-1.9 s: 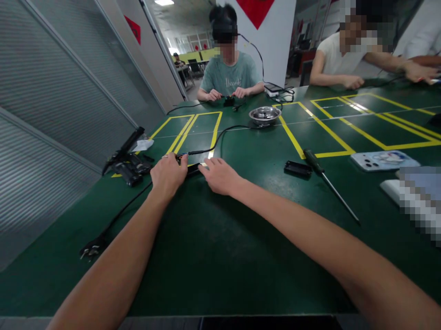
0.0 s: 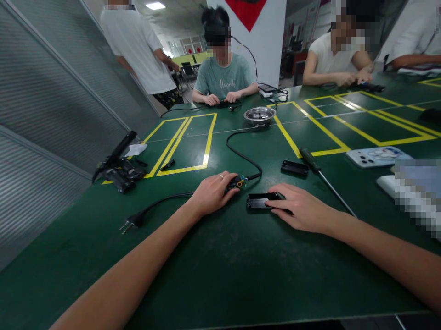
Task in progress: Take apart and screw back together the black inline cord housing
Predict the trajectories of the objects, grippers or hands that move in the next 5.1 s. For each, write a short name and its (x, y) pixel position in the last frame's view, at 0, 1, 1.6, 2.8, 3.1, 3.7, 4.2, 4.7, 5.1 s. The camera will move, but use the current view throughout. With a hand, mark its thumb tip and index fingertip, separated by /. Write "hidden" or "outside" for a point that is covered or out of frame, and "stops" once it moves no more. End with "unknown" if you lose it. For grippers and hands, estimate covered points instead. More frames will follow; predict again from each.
circuit board with black power cord: (236, 184) (260, 202) (257, 202) (254, 202) (254, 201) (254, 201) hidden hidden hidden
black housing bottom shell: (263, 202) (262, 207) (257, 208) (255, 208) (254, 208) (255, 209) (255, 210) (260, 208) (265, 206)
black housing top cover: (294, 169) (294, 169) (294, 169) (296, 169) (309, 159) (273, 186) (255, 199) (260, 200) (263, 199)
long screwdriver with dark green handle: (322, 178) (322, 178) (322, 178) (322, 178) (322, 178) (322, 178) (322, 178) (323, 180) (329, 165)
left hand: (238, 190)/(238, 177) (256, 213)/(262, 196) (249, 210)/(254, 196) (239, 205)/(237, 204) (240, 205)/(238, 204) (238, 208)/(240, 207) (238, 203)/(240, 192) (267, 212)/(266, 185) (263, 212)/(272, 198)
right hand: (277, 211)/(266, 204) (281, 200)/(270, 194) (280, 202)/(273, 200) (299, 175)/(297, 165) (313, 160)/(309, 149) (279, 198)/(272, 176) (265, 211)/(255, 189) (307, 168)/(316, 164) (328, 146)/(321, 150)

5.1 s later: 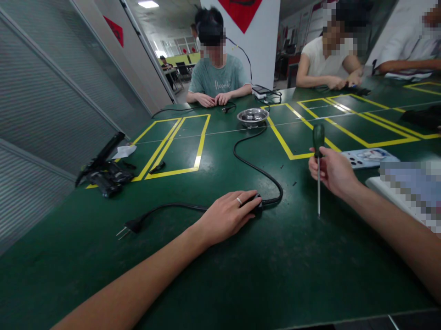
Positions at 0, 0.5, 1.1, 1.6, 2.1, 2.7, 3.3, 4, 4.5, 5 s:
long screwdriver with dark green handle: (319, 167) (349, 150) (345, 152) (327, 164) (323, 165) stops
right hand: (318, 148)/(311, 153) (331, 143)/(342, 140) (325, 146)/(334, 143) (317, 154)/(319, 156) (313, 157)/(312, 159) (312, 157)/(310, 160) (311, 158)/(312, 160) (310, 160)/(313, 163) (308, 159)/(313, 160) (325, 157)/(314, 151)

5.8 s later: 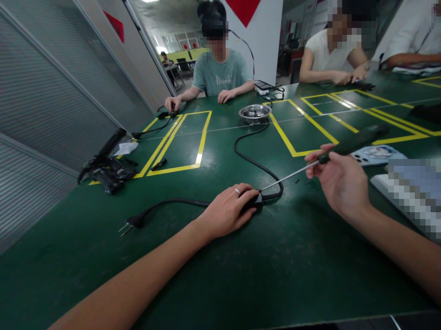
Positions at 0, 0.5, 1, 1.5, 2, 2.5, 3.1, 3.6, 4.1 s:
long screwdriver with dark green handle: (325, 158) (374, 138) (359, 144) (299, 172) stops
left hand: (255, 210)/(260, 194) (254, 210)/(258, 194) (243, 212)/(241, 195) (233, 187)/(238, 198) (232, 188)/(238, 200) (235, 195)/(236, 202) (234, 200)/(237, 200) stops
right hand: (328, 153)/(323, 150) (390, 124)/(384, 126) (369, 135)/(360, 135) (309, 165)/(300, 167) (309, 164)/(298, 169) (309, 162)/(297, 166) (311, 162)/(300, 163) (297, 173)/(293, 175) (297, 171)/(295, 171)

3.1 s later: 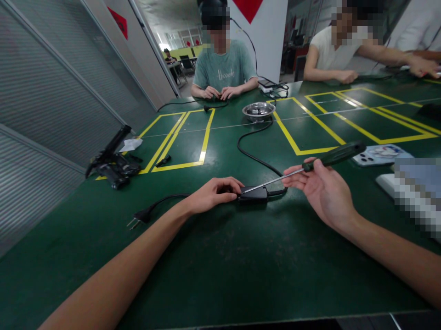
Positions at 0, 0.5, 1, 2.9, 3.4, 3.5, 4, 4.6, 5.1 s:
black housing bottom shell: (252, 200) (252, 200) (252, 201) (254, 202) (254, 201) (254, 202) (208, 170) (192, 173) (192, 176)
black housing top cover: (252, 192) (252, 193) (252, 193) (254, 194) (254, 194) (254, 195) (208, 164) (190, 168) (238, 189)
long screwdriver with dark green handle: (305, 168) (308, 170) (306, 170) (328, 180) stops
left hand: (237, 196)/(240, 196) (238, 195)/(240, 196) (239, 196)/(240, 196) (253, 206)/(262, 191) (252, 207)/(262, 190) (252, 207)/(262, 190) (209, 175)/(213, 160) (195, 173)/(196, 163) (241, 199)/(245, 180)
right hand: (317, 160)/(305, 161) (302, 171)/(297, 172) (302, 168)/(300, 168) (302, 192)/(297, 162) unknown

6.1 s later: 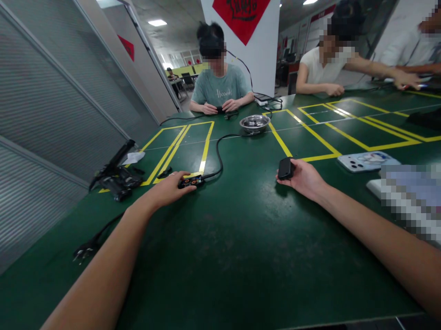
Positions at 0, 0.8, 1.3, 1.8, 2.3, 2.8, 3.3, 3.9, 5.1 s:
circuit board with black power cord: (192, 182) (186, 175) (178, 167) (182, 169) (216, 184) (220, 185) (226, 193) (241, 201) (246, 203)
black housing bottom shell: (194, 186) (194, 184) (194, 184) (192, 188) (254, 201) (252, 207) (255, 207) (255, 206) (249, 209)
black housing top cover: (285, 169) (289, 157) (286, 174) stops
left hand: (194, 188)/(189, 177) (191, 177)/(187, 172) (184, 169)/(179, 163) (188, 170)/(184, 164) (221, 185)/(217, 177) (226, 189)/(224, 178) (229, 198)/(228, 183) (246, 216)/(244, 192) (236, 214)/(245, 198)
right hand: (291, 161)/(283, 163) (292, 159)/(285, 154) (242, 199)/(236, 186) (195, 189)/(192, 184) (266, 207)/(249, 194) (261, 215)/(246, 197) (262, 213)/(251, 203) (264, 200)/(255, 194) (267, 201)/(264, 200)

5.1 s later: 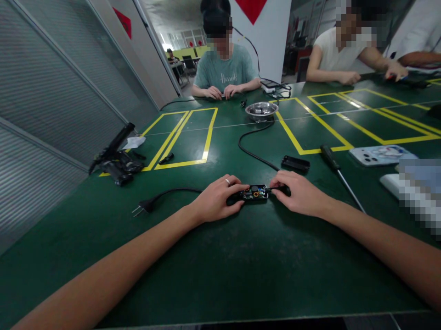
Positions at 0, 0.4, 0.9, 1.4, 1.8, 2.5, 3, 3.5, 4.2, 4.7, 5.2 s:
black housing top cover: (295, 164) (295, 164) (295, 164) (292, 165) (294, 164) (286, 162) (272, 183) (251, 191) (251, 190) (260, 188) (258, 189)
left hand: (242, 204)/(251, 188) (243, 204)/(251, 188) (233, 194)/(233, 194) (235, 196)/(237, 194) (235, 195)/(238, 193) (235, 195)/(238, 193) (235, 197)/(238, 194) (234, 197)/(236, 195) (234, 198)/(236, 194) (250, 213)/(265, 190) (244, 208)/(259, 196)
right hand: (274, 192)/(271, 190) (275, 193)/(272, 193) (275, 193)/(271, 192) (287, 171)/(283, 167) (297, 170)/(294, 155) (295, 157)/(286, 152) (275, 196)/(266, 173) (258, 202)/(247, 183) (259, 201)/(249, 186) (312, 149)/(318, 141) (316, 157)/(330, 153)

